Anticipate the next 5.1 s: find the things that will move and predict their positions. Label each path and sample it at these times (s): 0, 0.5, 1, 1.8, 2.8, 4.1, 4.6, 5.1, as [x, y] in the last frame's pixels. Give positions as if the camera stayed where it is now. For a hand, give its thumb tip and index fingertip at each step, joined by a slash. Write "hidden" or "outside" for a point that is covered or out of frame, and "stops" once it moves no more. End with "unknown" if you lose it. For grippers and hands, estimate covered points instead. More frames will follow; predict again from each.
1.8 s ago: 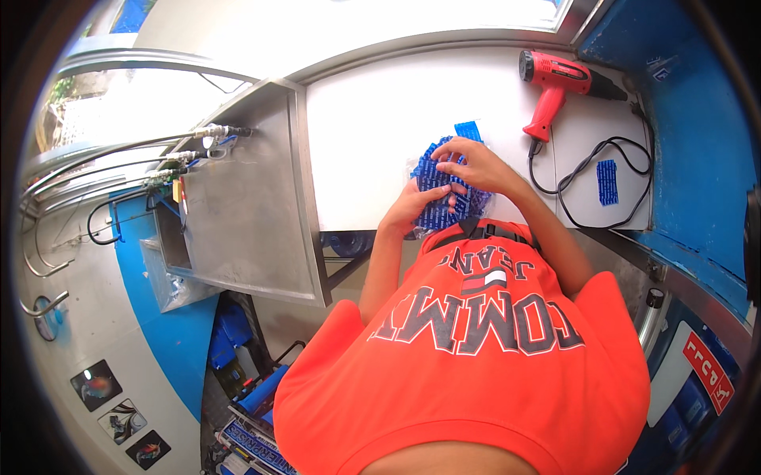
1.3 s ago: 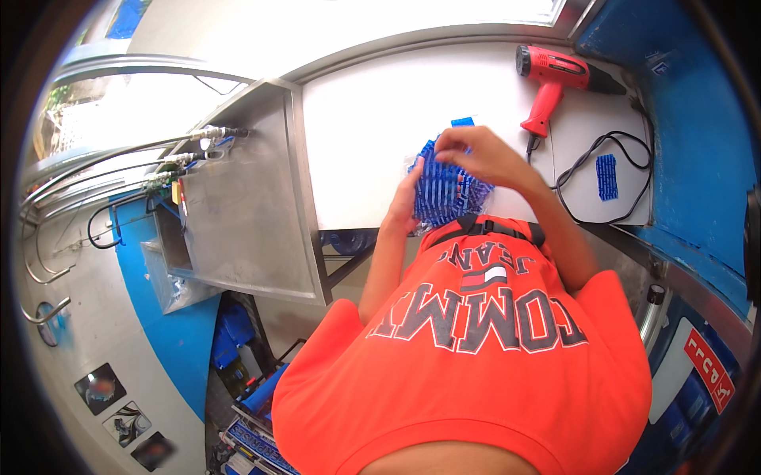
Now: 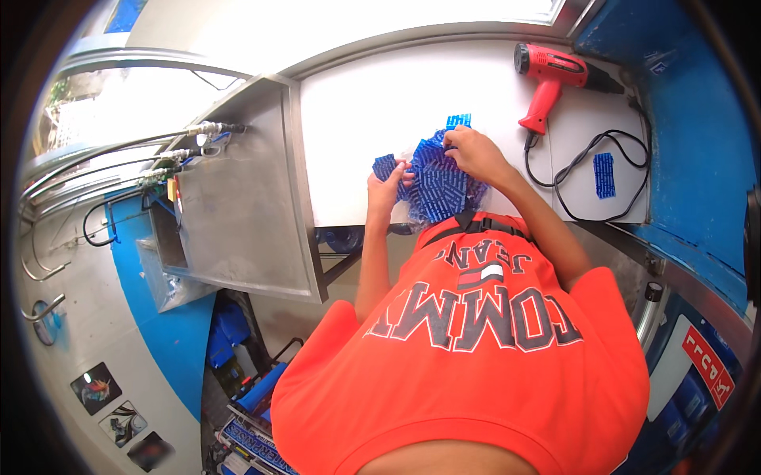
stack of blue printed plastic seals: [389, 171] [395, 161] [410, 162] [426, 176] [429, 182] [414, 181] [387, 178] [416, 170]
left hand: [400, 164]/[403, 161] [407, 150]/[413, 144] [402, 148]/[419, 142] [430, 164]/[441, 167] [425, 154]/[444, 168] [417, 160]/[432, 170] [389, 159]/[405, 162] [433, 174]/[423, 166]
right hand: [448, 153]/[449, 144] [455, 129]/[453, 125] [433, 157]/[433, 149] [424, 160]/[424, 148] [450, 145]/[455, 149] [436, 160]/[432, 151] [449, 177]/[447, 164] [450, 163]/[446, 155]

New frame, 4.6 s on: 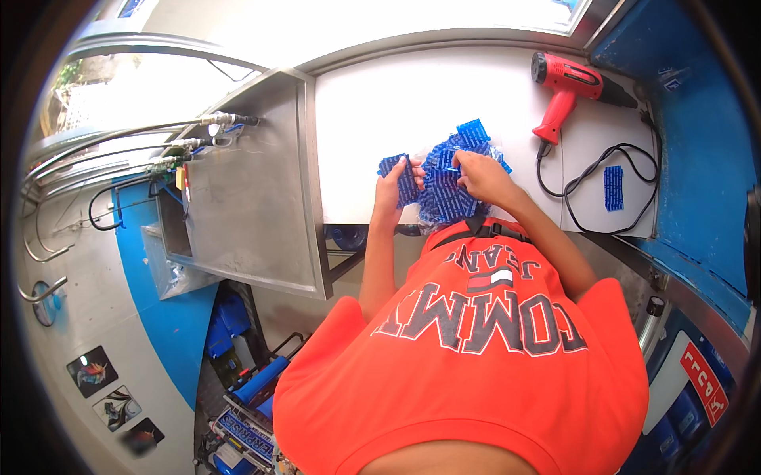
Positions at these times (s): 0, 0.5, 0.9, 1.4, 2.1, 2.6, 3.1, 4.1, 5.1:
stack of blue printed plastic seals: [400, 178] [428, 172] [417, 174] [417, 185] [444, 175] [454, 159] [449, 170] [430, 170] [410, 176]
left hand: [402, 159]/[418, 164] [445, 177]/[435, 169] [437, 173]/[433, 178] [439, 179]/[434, 179] [471, 169]/[464, 170] [467, 149]/[474, 148] [444, 160]/[449, 159] [415, 142]/[443, 150] [409, 156]/[413, 143]
right hand: [460, 181]/[459, 168] [462, 167]/[459, 159] [451, 173]/[453, 163] [458, 156]/[464, 149] [496, 138]/[494, 131] [504, 149]/[499, 140] [453, 179]/[461, 163] [446, 169]/[427, 129] [471, 145]/[468, 136]

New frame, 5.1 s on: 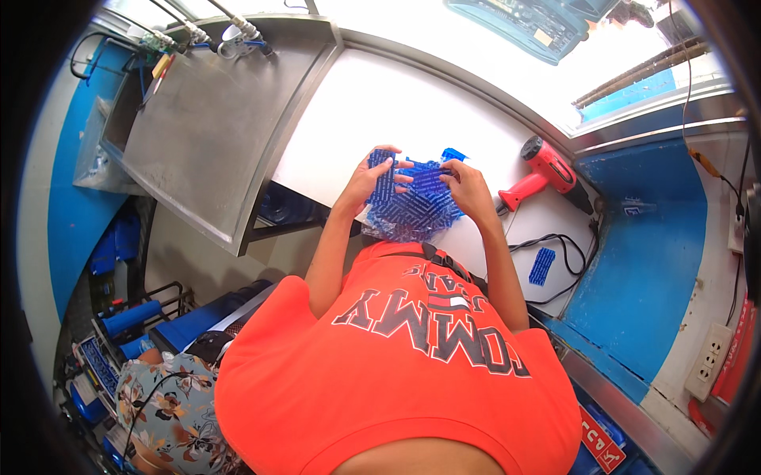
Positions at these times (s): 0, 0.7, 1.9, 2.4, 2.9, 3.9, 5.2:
stack of blue printed plastic seals: [380, 176] [415, 187] [366, 181] [390, 190] [399, 197] [365, 173] [384, 184]
left hand: [391, 159]/[399, 151] [426, 179]/[431, 190] [372, 158]/[384, 158] [391, 151]/[413, 178] [397, 160]/[425, 191] [370, 156]/[372, 140] [390, 152]/[408, 165]
right hand: [444, 178]/[445, 169] [432, 186]/[425, 174] [428, 196]/[432, 183] [418, 190]/[413, 186] [413, 182]/[410, 176] [425, 201]/[436, 189] [432, 198]/[427, 195]

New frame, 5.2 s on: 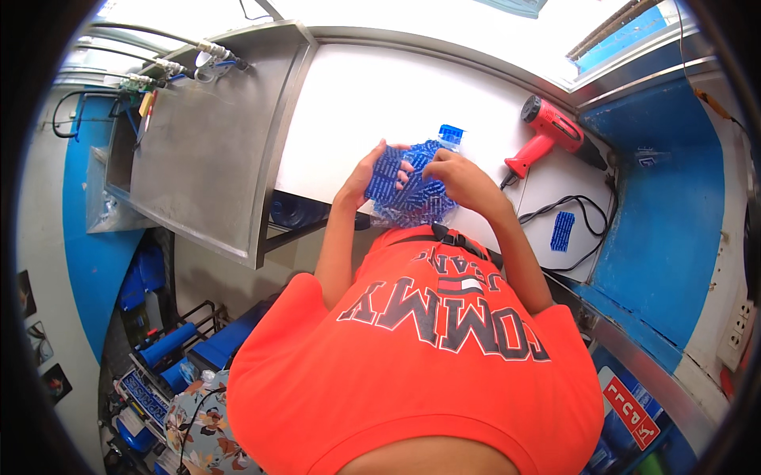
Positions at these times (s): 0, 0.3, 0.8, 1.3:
stack of blue printed plastic seals: [384, 173] [401, 173] [366, 164] [392, 183]
left hand: [383, 140]/[406, 149] [411, 169]/[421, 171] [380, 146]/[385, 135] [402, 157]/[413, 161]
right hand: [435, 179]/[430, 176] [420, 175]/[422, 161] [435, 161]/[438, 154] [413, 167]/[419, 160]

